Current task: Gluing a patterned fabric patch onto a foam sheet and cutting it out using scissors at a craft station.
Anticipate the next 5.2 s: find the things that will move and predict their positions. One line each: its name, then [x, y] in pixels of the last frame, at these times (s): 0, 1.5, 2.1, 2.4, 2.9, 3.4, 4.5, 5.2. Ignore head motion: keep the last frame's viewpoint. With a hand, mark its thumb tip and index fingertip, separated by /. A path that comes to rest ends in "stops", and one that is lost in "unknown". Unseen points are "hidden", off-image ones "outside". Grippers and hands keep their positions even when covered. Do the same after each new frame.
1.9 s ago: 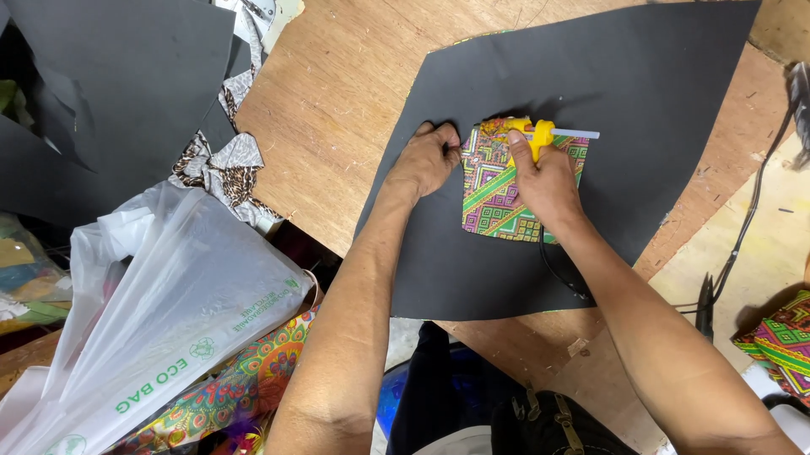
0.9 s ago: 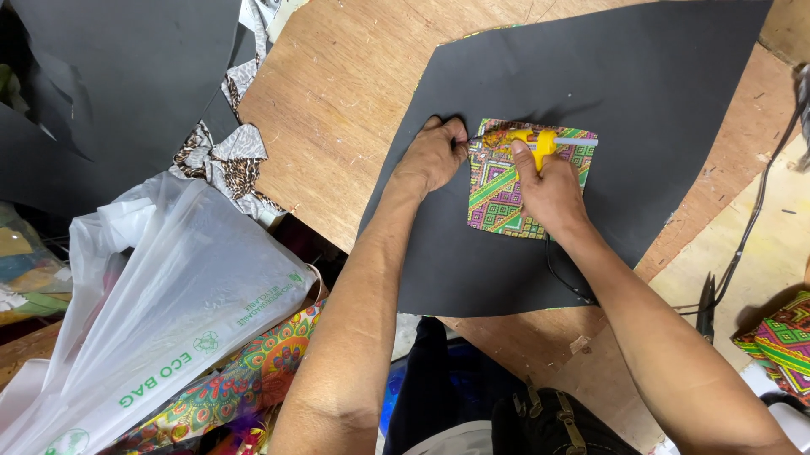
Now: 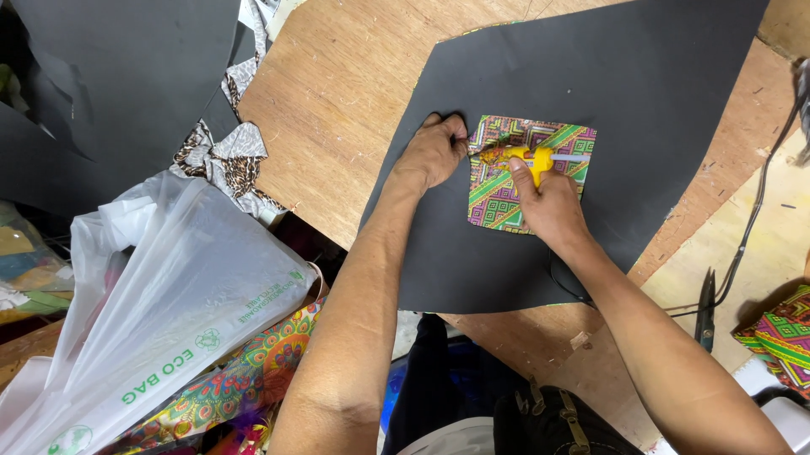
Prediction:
yellow hot glue gun: [529, 158] [528, 190] [523, 206] [525, 204] [526, 212] [525, 209] [565, 212] [647, 277]
left hand: [465, 142]/[463, 142] [465, 144]/[463, 142] [465, 143]/[463, 141] [466, 142]/[463, 142] [465, 143]/[463, 143] [465, 142]/[464, 142] [459, 141]/[464, 135] [474, 141]/[482, 99]
right hand: [517, 166]/[523, 196] [515, 192]/[522, 225] [511, 212]/[525, 238] [510, 209]/[521, 240] [506, 219]/[527, 245] [508, 215]/[524, 252] [566, 210]/[551, 252] [669, 278]/[620, 302]

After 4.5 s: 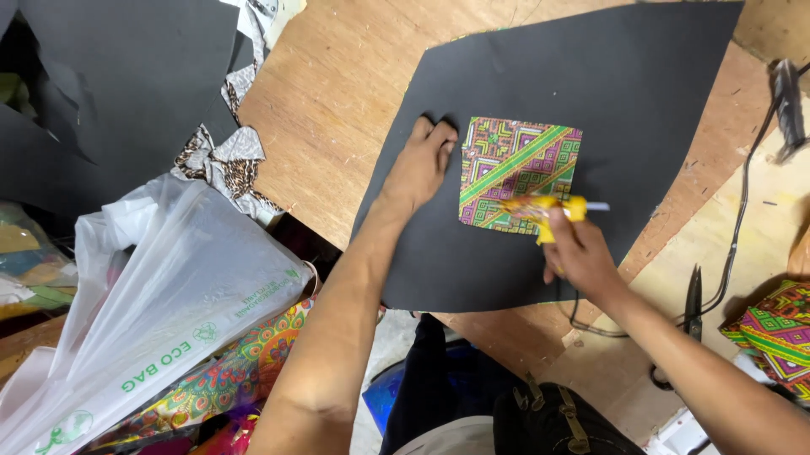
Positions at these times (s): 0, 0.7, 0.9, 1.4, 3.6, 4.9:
yellow hot glue gun: [551, 210] [630, 271] [656, 278] [703, 337] hidden [501, 137]
left hand: [449, 143]/[454, 137] [463, 143]/[470, 102] [460, 165]/[463, 125] [428, 242]/[446, 245] [472, 234]/[465, 253] [433, 165]/[436, 170]
right hand: [551, 207]/[538, 249] [651, 271]/[606, 296] [681, 277]/[617, 289] [736, 348]/[679, 353] outside [487, 136]/[478, 167]

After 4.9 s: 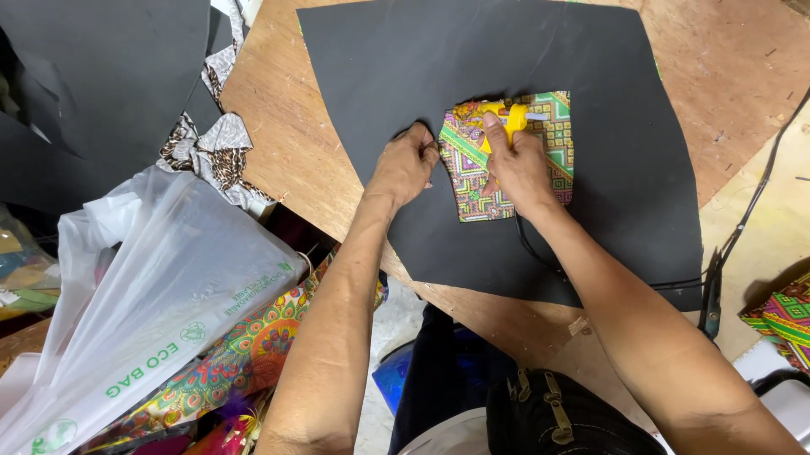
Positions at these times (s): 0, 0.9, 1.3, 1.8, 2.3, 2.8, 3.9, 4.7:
yellow hot glue gun: [502, 118] [506, 114] [497, 125] [501, 123] [501, 143] [502, 135] [501, 133] [504, 143]
left hand: [431, 149]/[434, 155] [430, 149]/[434, 155] [431, 149]/[434, 155] [431, 149]/[434, 155] [432, 148]/[434, 154] [432, 148]/[435, 154] [491, 103]/[462, 116] [527, 123]/[497, 135]
right hand: [487, 117]/[478, 151] [494, 118]/[494, 159] [492, 128]/[499, 166] [492, 129]/[499, 163] [489, 150]/[504, 179] [493, 145]/[503, 179] [480, 141]/[509, 175] [478, 143]/[503, 173]

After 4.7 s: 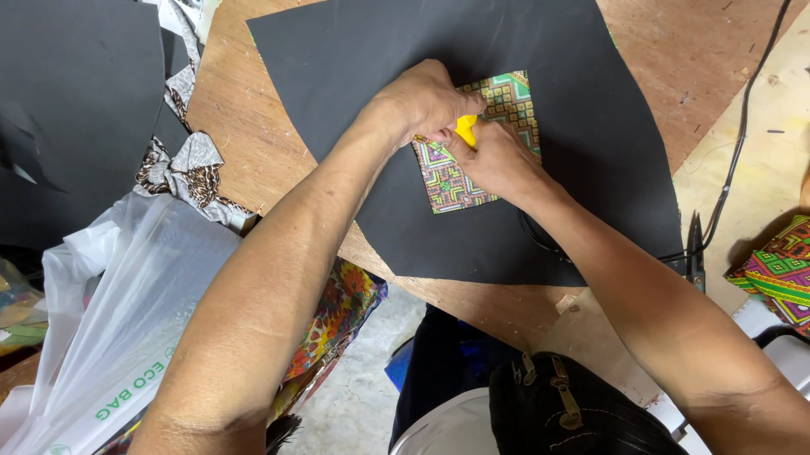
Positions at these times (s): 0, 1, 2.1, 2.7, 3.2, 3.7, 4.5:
yellow hot glue gun: [464, 129] [471, 150] [478, 177] [483, 188] [484, 193] [485, 192] [560, 222]
left hand: [483, 106]/[453, 123] [488, 134]/[475, 135] [493, 158]/[474, 159] [500, 168]/[479, 171] [498, 175]/[483, 175] [407, 131]/[418, 128] [410, 179]/[410, 134]
right hand: [438, 132]/[470, 159] [452, 153]/[478, 173] [462, 182]/[483, 203] [466, 196]/[484, 209] [460, 195]/[486, 215] [476, 202]/[498, 219] [586, 207]/[540, 244]

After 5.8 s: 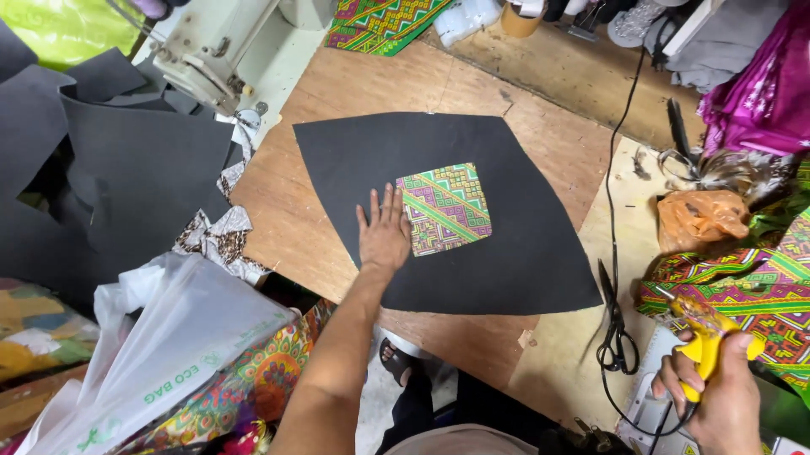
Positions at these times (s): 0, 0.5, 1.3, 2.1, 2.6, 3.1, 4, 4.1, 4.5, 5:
yellow hot glue gun: [706, 334] [694, 303] [789, 326] [658, 298] [546, 163] [586, 147] [435, 174] [430, 174] [425, 168] [424, 167]
black foam sheet: [443, 210] [443, 214] [360, 169] [440, 225] [436, 223] [471, 187] [447, 182] stops
square patterned fabric patch: [443, 209] [443, 210] [369, 147] [437, 223] [435, 220] [452, 206] [434, 193] stops
left hand: [405, 216]/[398, 189] [341, 181]/[311, 199] [295, 284]/[308, 248] [495, 335]/[506, 330] [354, 231]/[321, 227] [366, 225]/[347, 204] [395, 207]/[379, 206] stops
right hand: [752, 335]/[682, 342] [731, 299]/[674, 313] outside/[774, 351] [633, 316]/[646, 351] [533, 168]/[538, 161] [562, 151]/[570, 143] [429, 177]/[427, 198] [424, 177]/[424, 198] [416, 168]/[416, 191] [417, 169]/[427, 195]

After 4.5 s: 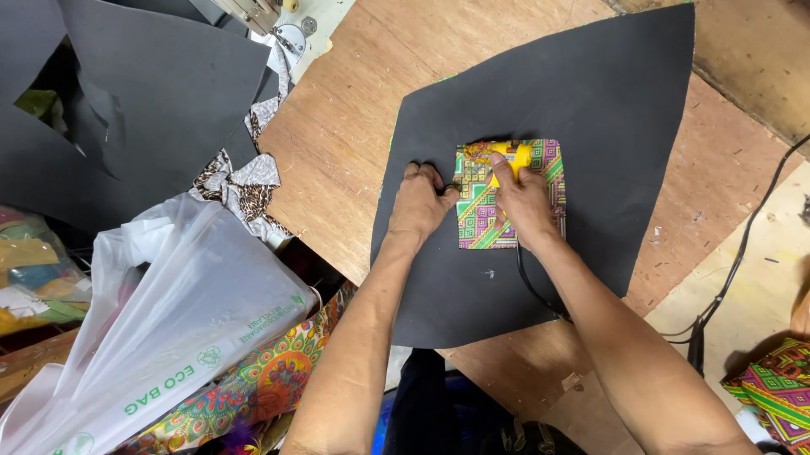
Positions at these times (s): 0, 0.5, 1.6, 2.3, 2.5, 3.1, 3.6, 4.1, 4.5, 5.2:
yellow hot glue gun: [506, 158] [505, 154] [507, 159] [506, 162] [504, 174] [504, 171] [504, 186] [506, 186] [508, 199] [505, 214]
left hand: [451, 191]/[438, 190] [450, 191]/[440, 190] [431, 167]/[415, 164] [433, 167]/[417, 156] [432, 168]/[416, 155] [432, 167]/[416, 155] [432, 168]/[417, 156] [441, 179]/[420, 159] [444, 191]/[420, 156] [442, 193]/[420, 153]
right hand: [495, 156]/[487, 183] [496, 156]/[499, 190] [502, 167]/[513, 197] [501, 168]/[514, 199] [500, 182]/[513, 209] [499, 181]/[510, 209] [500, 196]/[514, 220] [499, 194]/[517, 227] [503, 208]/[518, 234] [500, 221]/[516, 248]

